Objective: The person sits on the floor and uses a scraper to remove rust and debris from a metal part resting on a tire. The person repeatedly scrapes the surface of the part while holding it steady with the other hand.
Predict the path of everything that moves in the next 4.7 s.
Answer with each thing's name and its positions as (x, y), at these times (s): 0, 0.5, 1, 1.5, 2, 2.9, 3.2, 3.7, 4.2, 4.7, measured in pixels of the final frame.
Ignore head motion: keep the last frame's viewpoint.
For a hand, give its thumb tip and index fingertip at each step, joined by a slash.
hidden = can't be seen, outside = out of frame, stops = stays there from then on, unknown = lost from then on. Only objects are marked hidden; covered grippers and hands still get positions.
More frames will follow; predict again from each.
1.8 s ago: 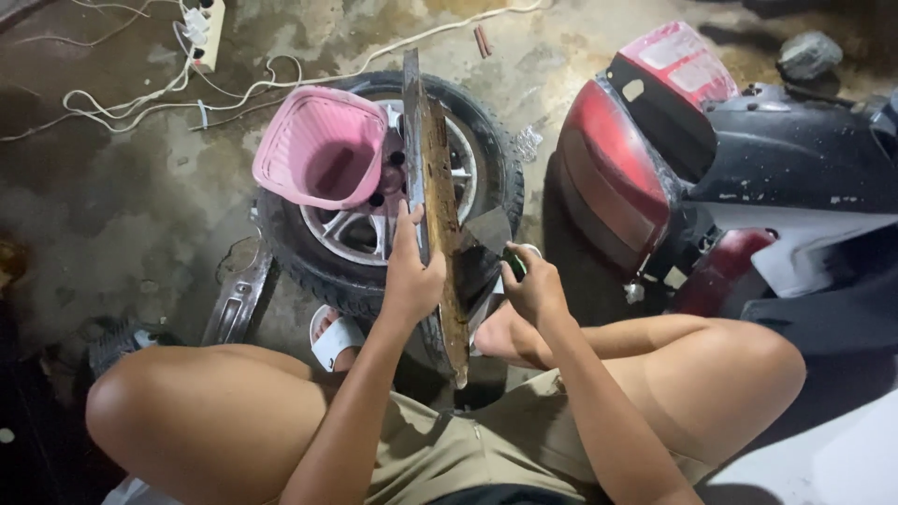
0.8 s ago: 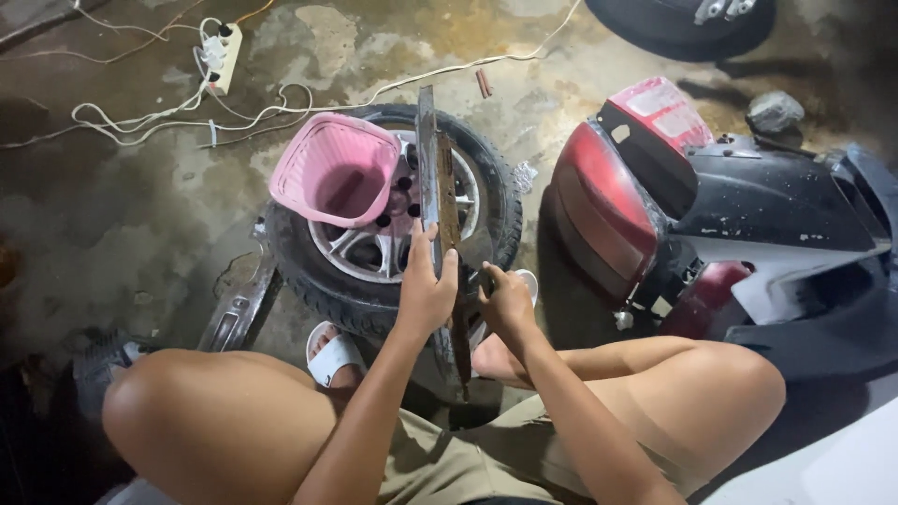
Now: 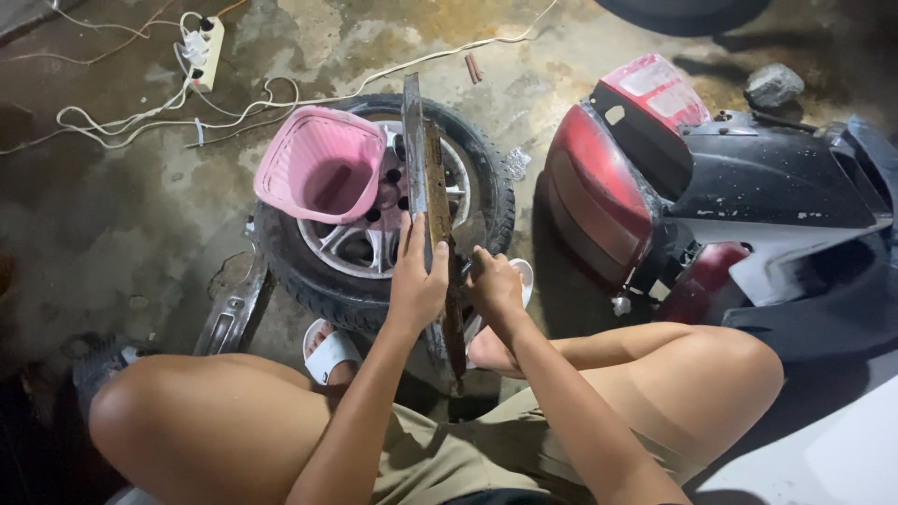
green-handled scraper: (469, 264) (468, 253) (468, 257) (456, 255) (452, 258) (451, 261) (450, 253) (450, 253) (451, 255) (453, 266)
right hand: (470, 274)/(475, 250) (467, 284)/(472, 246) (466, 291)/(469, 255) (456, 274)/(463, 256) (450, 271)/(454, 252) (452, 271)/(454, 253) (453, 270)/(455, 252) (452, 267)/(455, 248) (452, 270)/(454, 251) (454, 281)/(457, 261)

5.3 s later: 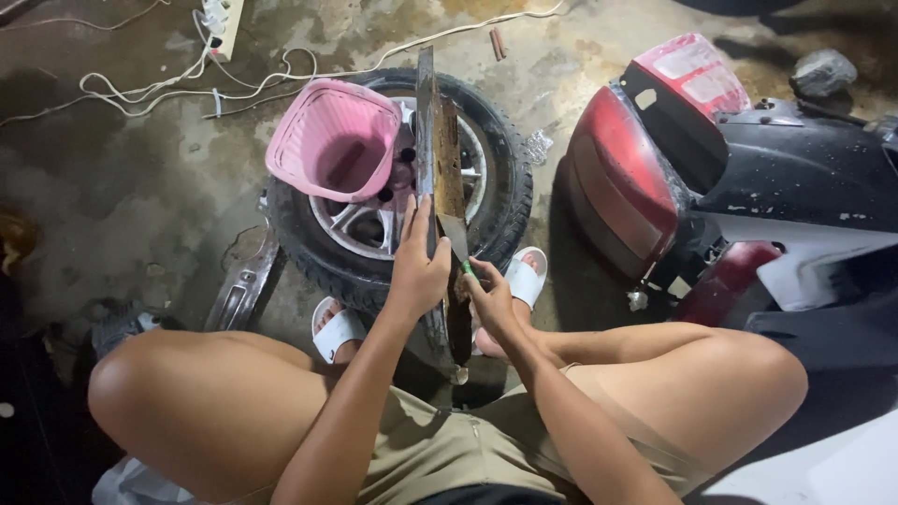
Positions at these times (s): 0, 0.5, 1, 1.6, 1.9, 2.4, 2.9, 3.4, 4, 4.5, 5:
green-handled scraper: (463, 260) (473, 275) (469, 286) (459, 258) (458, 261) (458, 261) (458, 257) (459, 252) stops
right hand: (465, 276)/(470, 256) (471, 273)/(470, 260) (461, 288)/(461, 271) (459, 273)/(459, 256) (459, 275)/(458, 258) (459, 274)/(459, 257) (457, 274)/(458, 258) (459, 265)/(459, 249) (459, 262)/(459, 248) stops

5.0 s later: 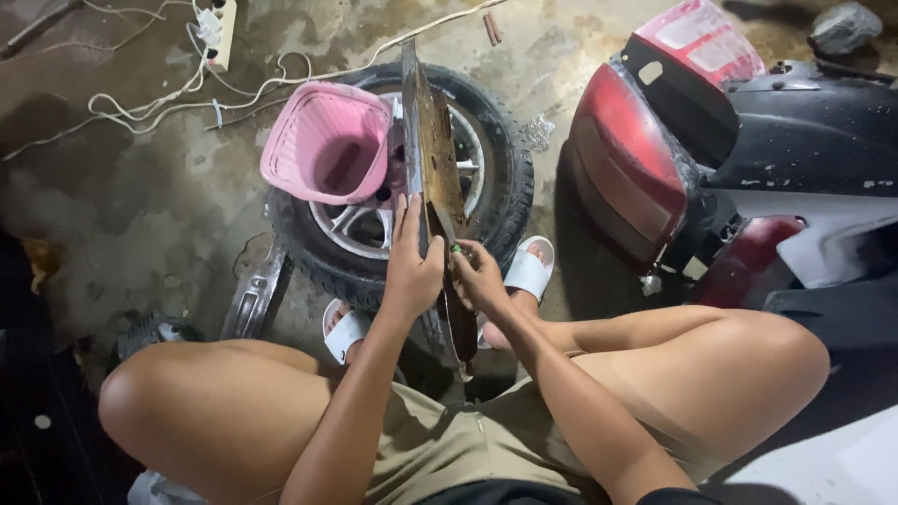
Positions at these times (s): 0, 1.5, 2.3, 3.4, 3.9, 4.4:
green-handled scraper: (455, 241) (454, 232) (457, 230) (454, 232) (464, 230) (503, 240)
left hand: (437, 240)/(416, 191) (437, 238)/(417, 192) (440, 237)/(416, 191) (435, 239)/(413, 194) (435, 240)/(414, 191) (417, 244)/(400, 194)
right hand: (455, 252)/(455, 239) (451, 242)/(450, 228) (457, 238)/(456, 226) (460, 238)/(458, 229) (463, 232)/(460, 223) (502, 250)/(499, 230)

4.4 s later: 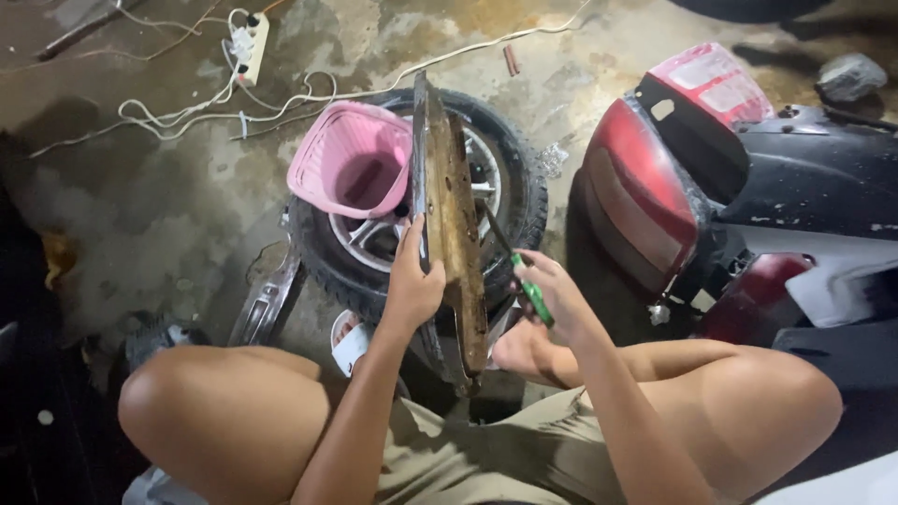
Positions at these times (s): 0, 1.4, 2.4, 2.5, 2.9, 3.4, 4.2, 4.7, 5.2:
green-handled scraper: (515, 261) (502, 306) (503, 289) (504, 289) (501, 287) (499, 276) (491, 277) (491, 274) (491, 283)
left hand: (434, 260)/(420, 211) (435, 259)/(419, 208) (433, 262)/(422, 206) (433, 262)/(422, 205) (435, 263)/(424, 206) (442, 260)/(431, 205) (453, 257)/(439, 203) stops
right hand: (513, 270)/(511, 251) (503, 333)/(506, 305) (503, 312)/(509, 286) (504, 313)/(509, 286) (500, 311)/(503, 283) (499, 302)/(501, 276) (487, 301)/(495, 275) (489, 304)/(494, 276) (492, 309)/(499, 281)

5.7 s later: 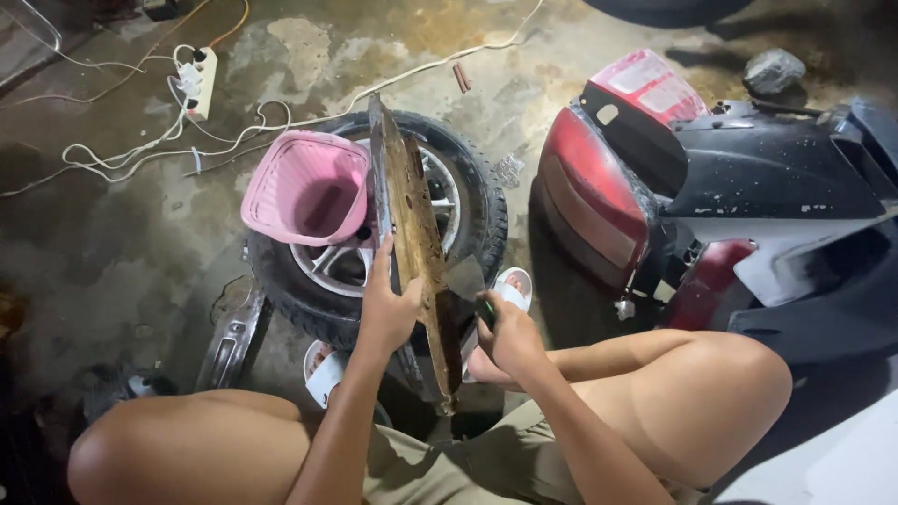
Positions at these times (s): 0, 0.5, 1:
green-handled scraper: (477, 297) (446, 317) (447, 313)
left hand: (420, 278)/(390, 230) (409, 272)/(390, 230) (403, 270)/(385, 234)
right hand: (480, 319)/(480, 298) (440, 336)/(441, 328) (452, 324)/(456, 325)

